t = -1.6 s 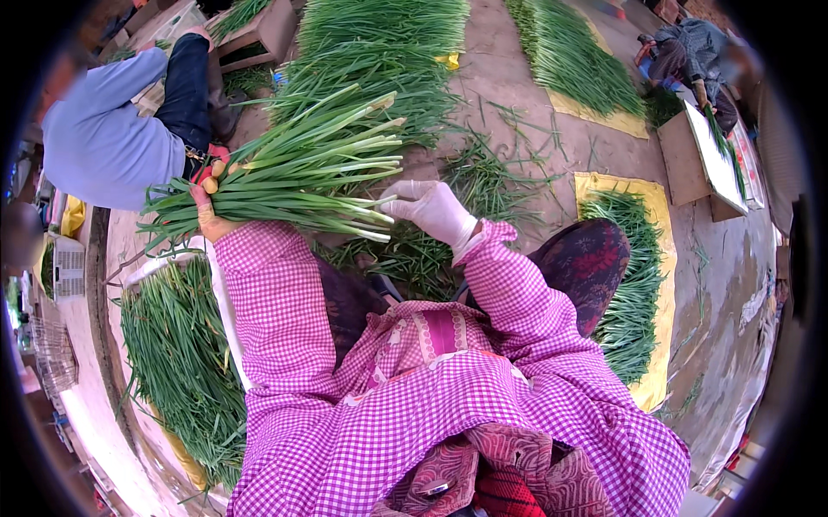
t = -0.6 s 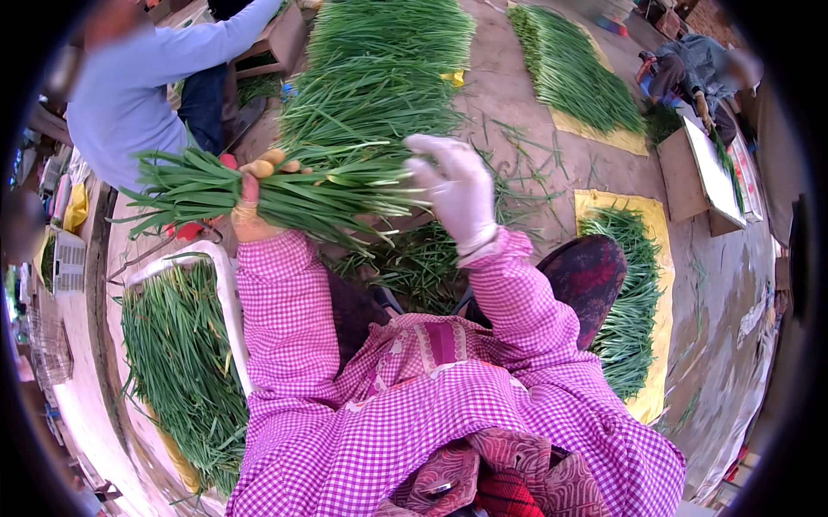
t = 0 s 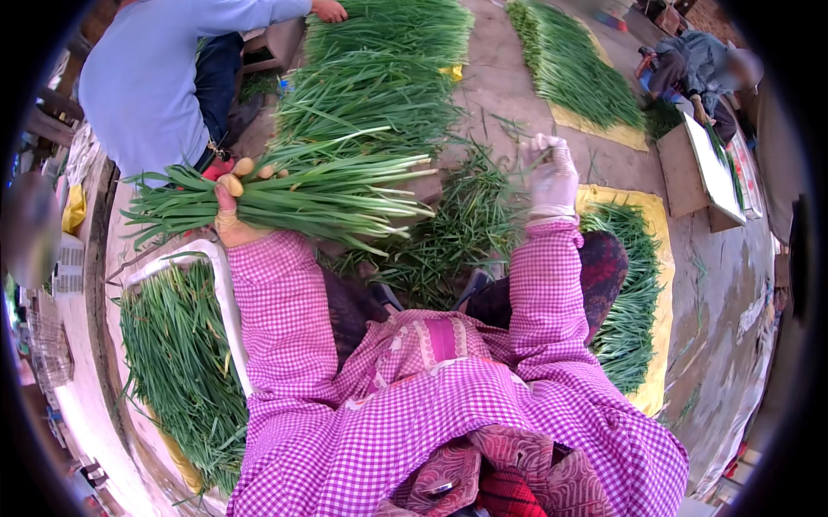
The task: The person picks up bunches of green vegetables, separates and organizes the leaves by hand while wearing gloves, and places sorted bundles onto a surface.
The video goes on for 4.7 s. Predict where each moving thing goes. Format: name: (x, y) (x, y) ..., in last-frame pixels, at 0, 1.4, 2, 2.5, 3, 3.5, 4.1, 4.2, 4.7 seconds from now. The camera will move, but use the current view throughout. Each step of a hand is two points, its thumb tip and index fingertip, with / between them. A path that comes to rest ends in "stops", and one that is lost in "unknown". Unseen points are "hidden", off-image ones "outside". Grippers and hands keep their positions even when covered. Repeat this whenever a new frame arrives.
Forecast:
bunch of garlic chives: (285, 199) (283, 206) (284, 208) (279, 212) (275, 212) (276, 210) (271, 200) (278, 196) (459, 135)
left hand: (219, 191)/(236, 196) (246, 201)/(263, 216) (247, 200)/(265, 219) (211, 201)/(231, 221) (205, 198)/(224, 213) (201, 197)/(219, 211) (218, 184)/(236, 182) (237, 169)/(256, 165) (449, 138)/(427, 94)
right hand: (551, 138)/(540, 138) (404, 199)/(403, 194) (397, 164)/(399, 146) (441, 201)/(437, 176) (469, 179)/(469, 176) (468, 176)/(465, 175) (457, 165)/(460, 149) (410, 200)/(429, 138) (444, 182)/(440, 151)

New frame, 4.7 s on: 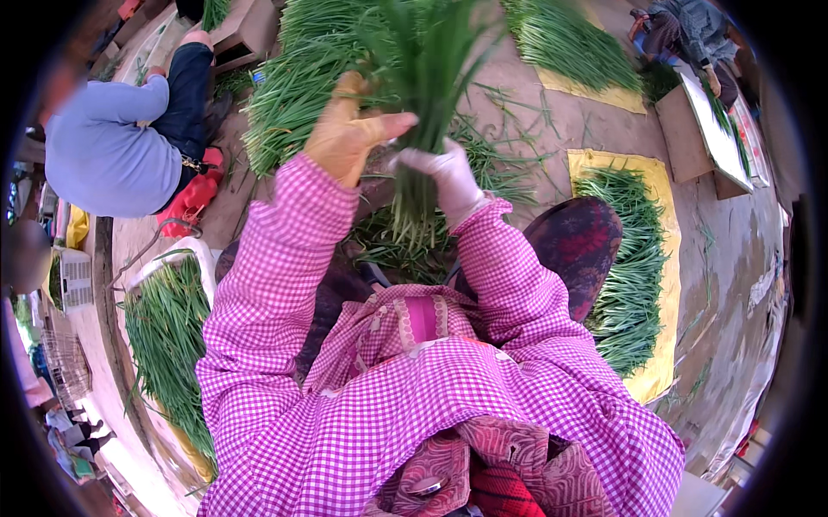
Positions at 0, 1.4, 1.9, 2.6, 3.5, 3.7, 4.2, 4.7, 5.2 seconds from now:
bunch of garlic chives: (422, 103) (475, 129) (472, 132) (430, 134) (339, 137) (348, 153) (354, 173) (316, 178) (312, 182)
left hand: (398, 107)/(376, 66) (389, 187)/(389, 186) (399, 208)/(397, 193) (419, 225)/(429, 214) (352, 223)/(369, 223) (360, 241)/(374, 243) (343, 271)/(341, 254) (236, 265)/(228, 239) (224, 262)/(215, 234)
right hand: (407, 153)/(405, 122) (480, 120)/(450, 98) (478, 119)/(448, 99) (417, 144)/(402, 125) (456, 117)/(455, 115) (446, 123)/(461, 101) (447, 135)/(444, 134) (530, 99)/(514, 96) (381, 182)/(384, 156)

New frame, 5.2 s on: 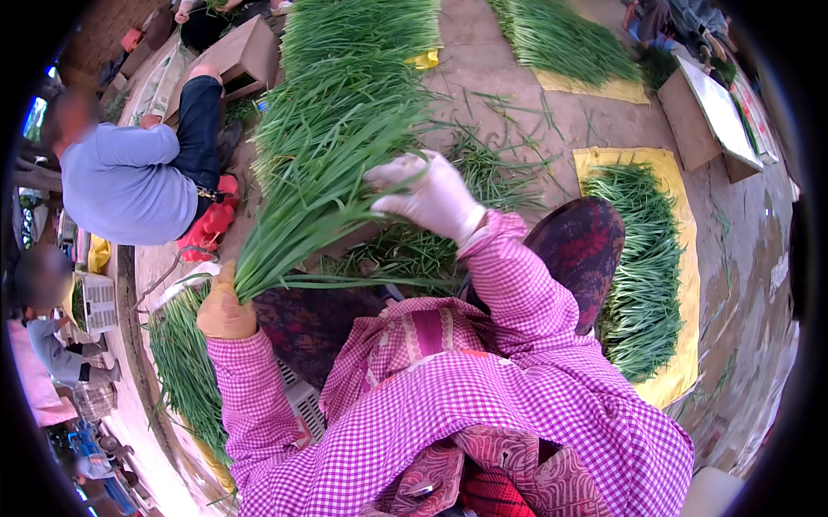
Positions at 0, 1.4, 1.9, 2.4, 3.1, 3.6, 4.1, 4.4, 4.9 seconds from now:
bunch of garlic chives: (317, 207) (274, 205) (281, 187) (291, 188) (331, 241) (344, 256) (311, 242) (295, 237) (300, 235)
left hand: (240, 285)/(229, 259) (186, 271)/(176, 244) (190, 253)/(182, 224) (194, 248)/(186, 222) (223, 251)/(228, 233) (226, 262)/(234, 240) (201, 269)/(198, 240) (187, 268)/(181, 244) (197, 266)/(192, 237)
right hand: (377, 203)/(378, 178) (377, 219)/(383, 229) (355, 267)/(360, 279) (342, 266)/(349, 281) (413, 187)/(409, 183) (402, 169)/(399, 178) (510, 119)/(499, 114) (439, 167)/(433, 178) (454, 140)/(444, 157)

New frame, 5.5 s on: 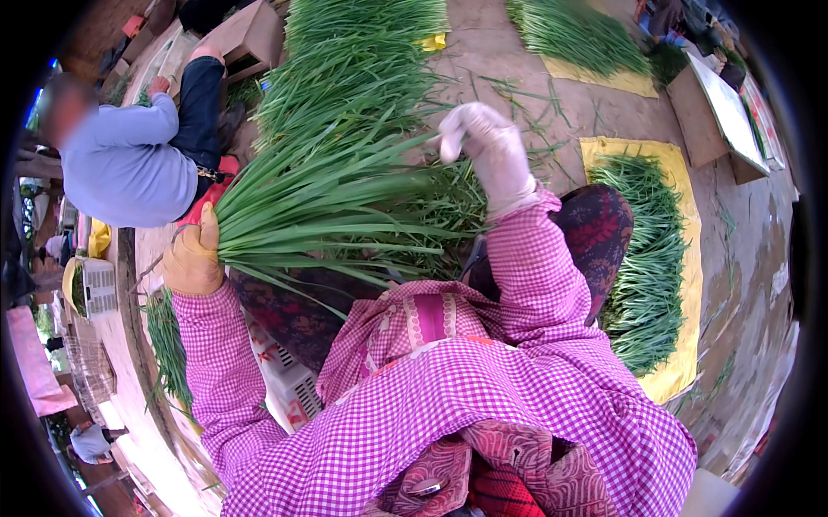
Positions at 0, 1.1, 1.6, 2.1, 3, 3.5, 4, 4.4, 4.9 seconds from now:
bunch of garlic chives: (317, 207) (676, 173) (648, 252) (631, 220) hidden hidden hidden hidden hidden
left hand: (203, 228)/(206, 199) (430, 140)/(467, 97) (345, 197)/(360, 178) (342, 200)/(356, 187) (276, 201)/(275, 176) (321, 171)/(292, 166) (347, 181)/(329, 179) (321, 184)/(317, 181) (325, 176)/(300, 127)
right hand: (460, 114)/(441, 124) (653, 158)/(648, 142) (629, 266)/(636, 243) (642, 198)/(646, 198) (573, 155)/(569, 149) (392, 166)/(386, 173) (394, 143)/(390, 152) (400, 141)/(398, 146) (404, 139)/(399, 146)

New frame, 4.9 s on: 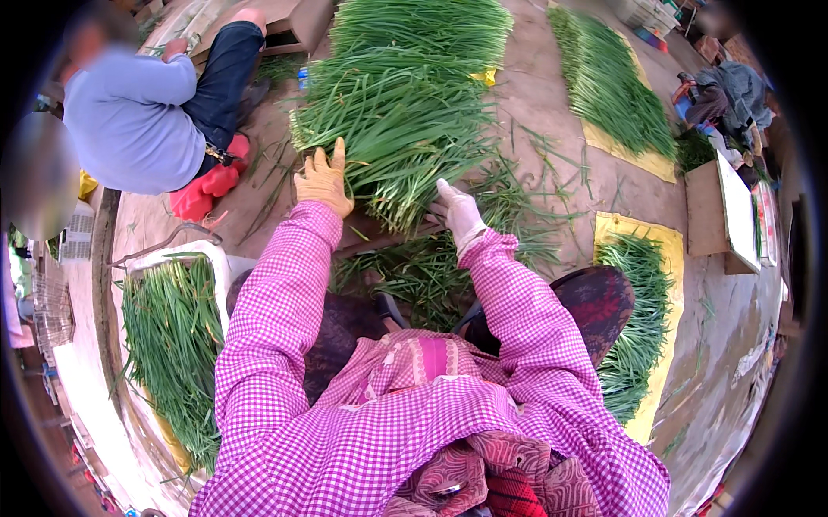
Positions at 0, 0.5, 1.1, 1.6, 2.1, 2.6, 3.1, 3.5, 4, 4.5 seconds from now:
thick bunch of garlic chives: (420, 178) (430, 172) (428, 174) (442, 172) (472, 198) (533, 136) (412, 133) (375, 113) (367, 136) (386, 136)
left hand: (350, 196)/(338, 136) (327, 154)/(321, 107) (364, 183)/(355, 157) (423, 190)/(407, 193) (468, 198)/(441, 194) (495, 228)/(487, 150) (405, 204)/(399, 160) (393, 150)/(382, 108) (381, 152)/(359, 116) (406, 142)/(381, 109)
right hand: (443, 181)/(433, 184) (455, 181)/(443, 186) (452, 180)/(440, 182) (457, 172)/(444, 181) (482, 198)/(469, 203) (519, 211)/(522, 177) (414, 202)/(411, 172) (402, 147)/(392, 120) (390, 156)/(395, 127) (399, 175)/(390, 141)

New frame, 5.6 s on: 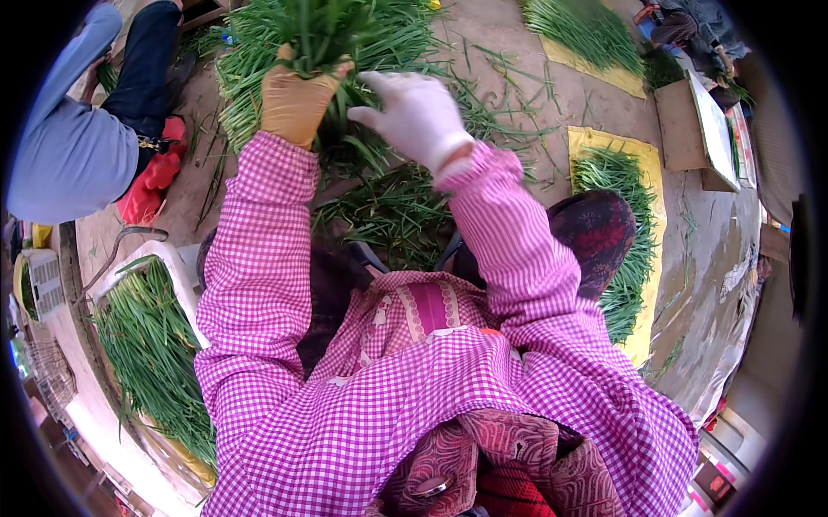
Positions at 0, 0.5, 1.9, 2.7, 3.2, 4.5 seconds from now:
thick bunch of garlic chives: (326, 84) (298, 100) (271, 112) (275, 145) (260, 127) (271, 129)
left hand: (347, 67)/(327, 40) (297, 65)/(286, 49) (235, 75)/(250, 69) (244, 97)/(246, 94) (226, 88)/(245, 78) (194, 85)/(210, 77)
right hand: (368, 105)/(376, 87) (386, 199)/(389, 199) (383, 136)/(359, 128) (341, 88)/(330, 84) (331, 153)/(335, 110) (406, 144)/(381, 124)

